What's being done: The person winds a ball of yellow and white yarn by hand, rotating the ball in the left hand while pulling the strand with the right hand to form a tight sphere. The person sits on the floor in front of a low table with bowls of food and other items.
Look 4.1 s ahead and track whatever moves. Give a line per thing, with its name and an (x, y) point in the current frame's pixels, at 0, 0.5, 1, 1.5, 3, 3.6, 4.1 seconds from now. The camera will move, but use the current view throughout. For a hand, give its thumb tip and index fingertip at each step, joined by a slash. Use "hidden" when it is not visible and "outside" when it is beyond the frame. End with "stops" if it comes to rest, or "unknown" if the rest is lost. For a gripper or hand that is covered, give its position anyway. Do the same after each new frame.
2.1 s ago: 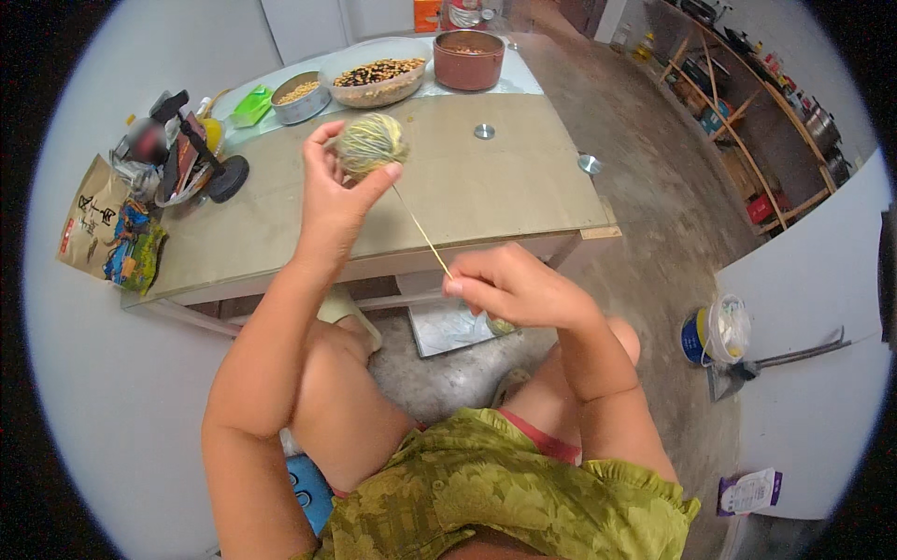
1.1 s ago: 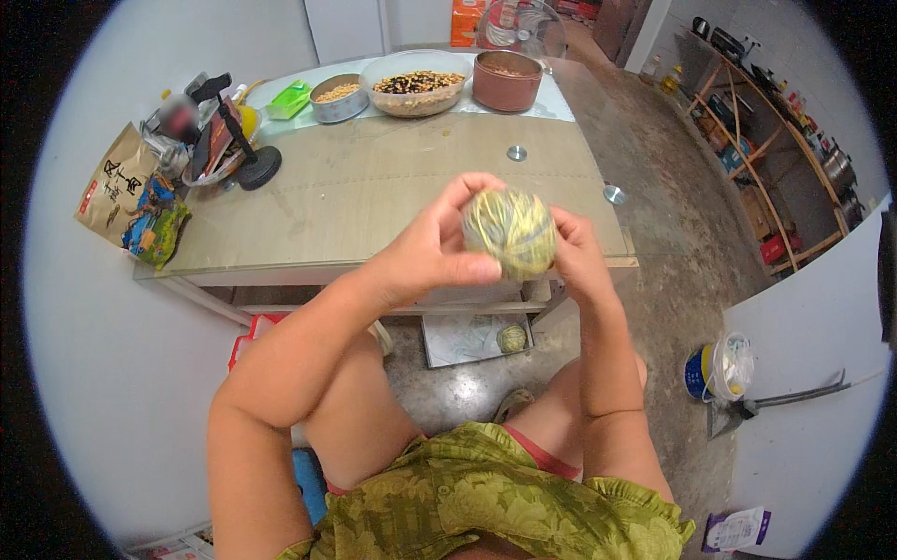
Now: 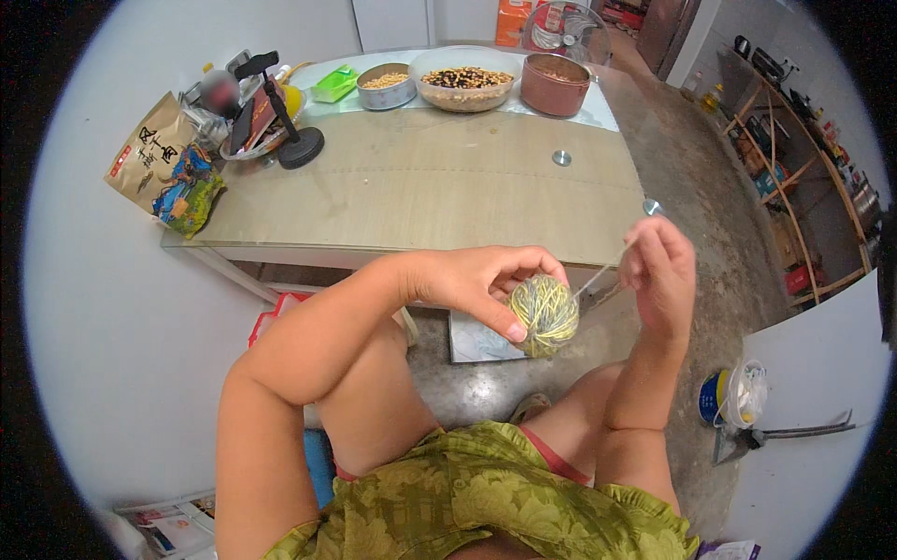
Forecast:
yellow and grey yarn ball: (542, 312) (528, 175) (495, 181) (544, 326) (537, 308) (504, 161) (468, 166)
left hand: (519, 343)/(566, 286) (529, 206)/(509, 138) (503, 212)/(482, 153) (523, 358)/(574, 287) (529, 335)/(566, 286) (508, 184)/(487, 135) (482, 190)/(452, 141)
right hand: (643, 228)/(629, 241) (555, 235)/(542, 252) (543, 324)/(539, 328) (629, 243)/(615, 254) (658, 235)/(641, 249) (576, 224)/(566, 239) (567, 321)/(558, 331)

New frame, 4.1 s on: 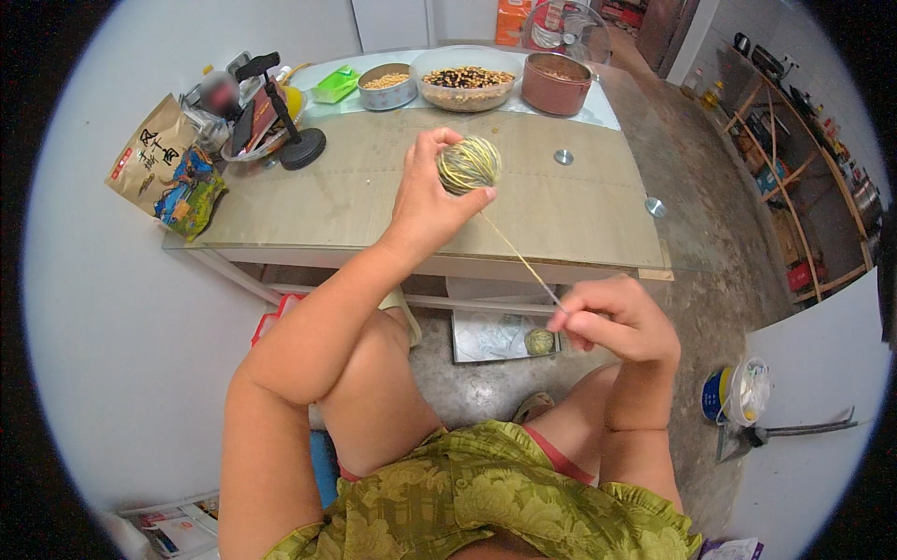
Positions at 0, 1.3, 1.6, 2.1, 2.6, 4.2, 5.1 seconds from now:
yellow and grey yarn ball: (469, 165) (485, 147) (477, 168) (528, 291) (529, 193) (538, 227) (523, 280)
left hand: (484, 189)/(454, 140) (508, 173)/(469, 125) (492, 197)/(467, 141) (515, 326)/(551, 269) (531, 225)/(512, 151) (528, 263)/(531, 182) (525, 308)/(546, 261)
right hand: (571, 319)/(561, 330) (546, 251)/(546, 264) (529, 295)/(535, 309) (632, 230)/(618, 243) (550, 237)/(539, 256) (577, 223)/(566, 233) (622, 248)/(611, 259)

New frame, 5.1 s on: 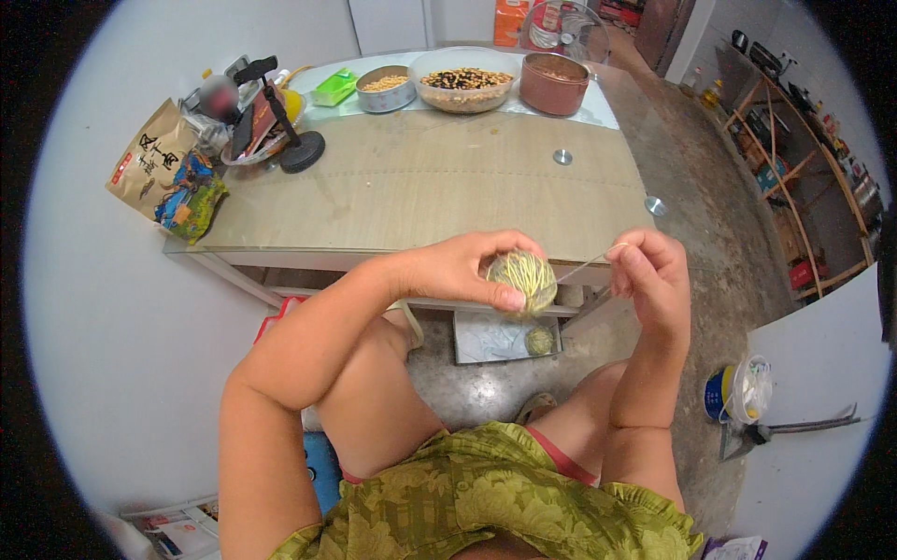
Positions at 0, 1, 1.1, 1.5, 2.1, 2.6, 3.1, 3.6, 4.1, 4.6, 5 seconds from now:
yellow and grey yarn ball: (521, 281) (473, 156) (470, 165) (528, 280) (519, 170) (510, 202) (549, 263) (471, 141) (509, 221) (550, 269) (499, 155)
left hand: (524, 309)/(545, 262) (494, 184)/(462, 131) (486, 194)/(464, 140) (525, 292)/(538, 255) (530, 198)/(498, 133) (524, 231)/(510, 168) (538, 284)/(565, 220) (486, 157)/(446, 119) (518, 250)/(524, 198) (520, 292)/(565, 222) (504, 177)/(486, 122)
right hand: (621, 248)/(609, 259) (517, 300)/(508, 315) (539, 306)/(527, 317) (661, 204)/(641, 208) (547, 231)/(535, 243) (535, 284)/(537, 297) (581, 229)/(575, 234) (521, 255)/(511, 270) (656, 266)/(629, 268) (630, 190)/(611, 195) (535, 232)/(527, 247)

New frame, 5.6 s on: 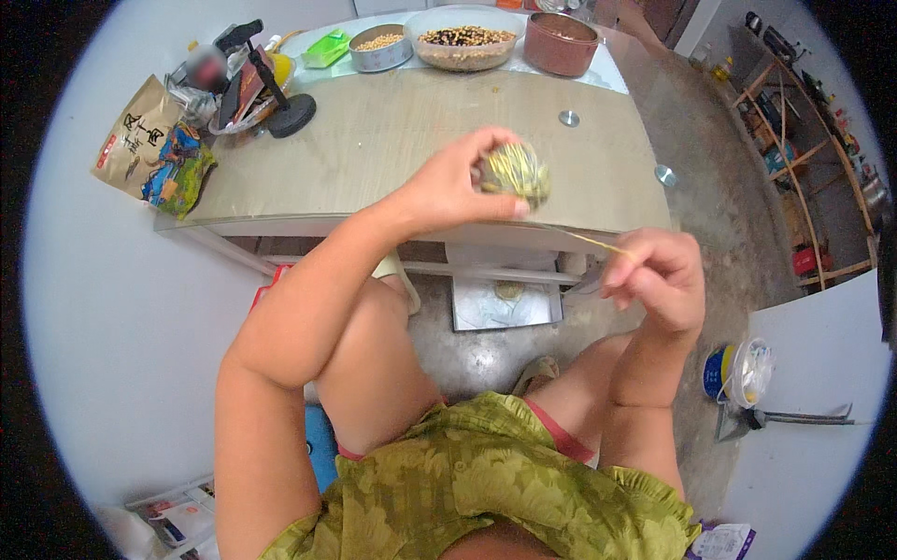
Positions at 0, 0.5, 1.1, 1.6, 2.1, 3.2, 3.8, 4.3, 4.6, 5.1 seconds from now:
yellow and grey yarn ball: (513, 175) (574, 270) (499, 134) (551, 256) (560, 169) (525, 246) (544, 92) (536, 148) (573, 234) (563, 146)
left hand: (521, 212)/(520, 148) (549, 308)/(590, 232) (514, 168)/(481, 102) (550, 277)/(564, 232) (546, 190)/(547, 131) (520, 247)/(535, 216) (570, 116)/(519, 63) (550, 181)/(532, 117) (567, 254)/(586, 209) (562, 176)/(543, 108)
right hand: (631, 276)/(614, 276) (609, 172)/(594, 183) (515, 238)/(510, 260) (683, 203)/(664, 219) (584, 183)/(571, 198) (600, 162)/(586, 181) (570, 180)/(556, 198) (615, 239)/(601, 246) (676, 164)/(659, 171) (607, 167)/(593, 180)

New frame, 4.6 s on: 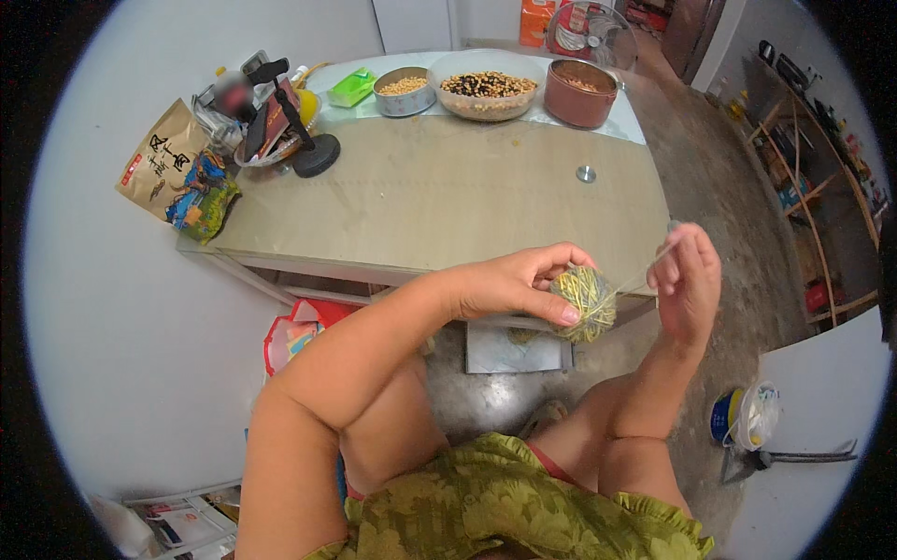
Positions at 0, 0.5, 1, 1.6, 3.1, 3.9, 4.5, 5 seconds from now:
yellow and grey yarn ball: (582, 302) (576, 222) (515, 180) (564, 307) (564, 293) (519, 177) (543, 243) (580, 303)
left hand: (574, 324)/(596, 276) (572, 257)/(560, 179) (535, 211)/(497, 153) (546, 333)/(572, 281) (559, 317)/(583, 268) (541, 204)/(499, 148) (546, 275)/(550, 218) (556, 329)/(592, 263)
right hand: (686, 233)/(670, 239) (620, 231)/(606, 243) (558, 321)/(549, 325) (701, 224)/(683, 220) (657, 236)/(643, 245) (558, 255)/(547, 273) (657, 276)/(645, 282) (619, 228)/(611, 238)

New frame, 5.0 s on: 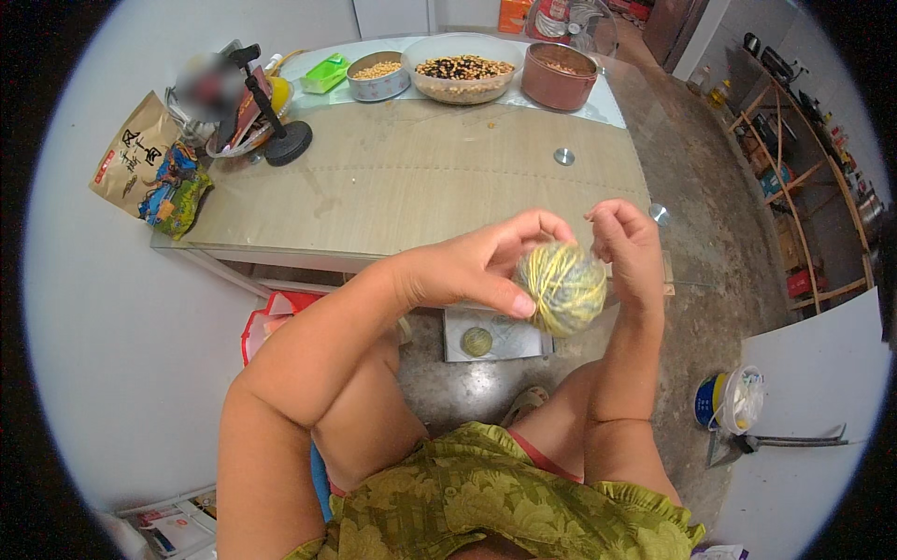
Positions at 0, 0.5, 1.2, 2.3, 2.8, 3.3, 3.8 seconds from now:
yellow and grey yarn ball: (561, 287) (475, 145) (536, 245) (478, 157) (508, 220) (518, 176) (456, 147)
left hand: (536, 315)/(573, 245) (498, 168)/(451, 119) (540, 280)/(552, 220) (497, 189)/(457, 127) (510, 248)/(516, 195) (503, 195)/(507, 146) (478, 172)/(434, 126)
right hand: (599, 209)/(591, 220) (525, 248)/(519, 268) (672, 239)/(655, 246) (514, 306)/(507, 307) (665, 198)/(646, 197) (543, 216)/(535, 227) (499, 274)/(500, 284)

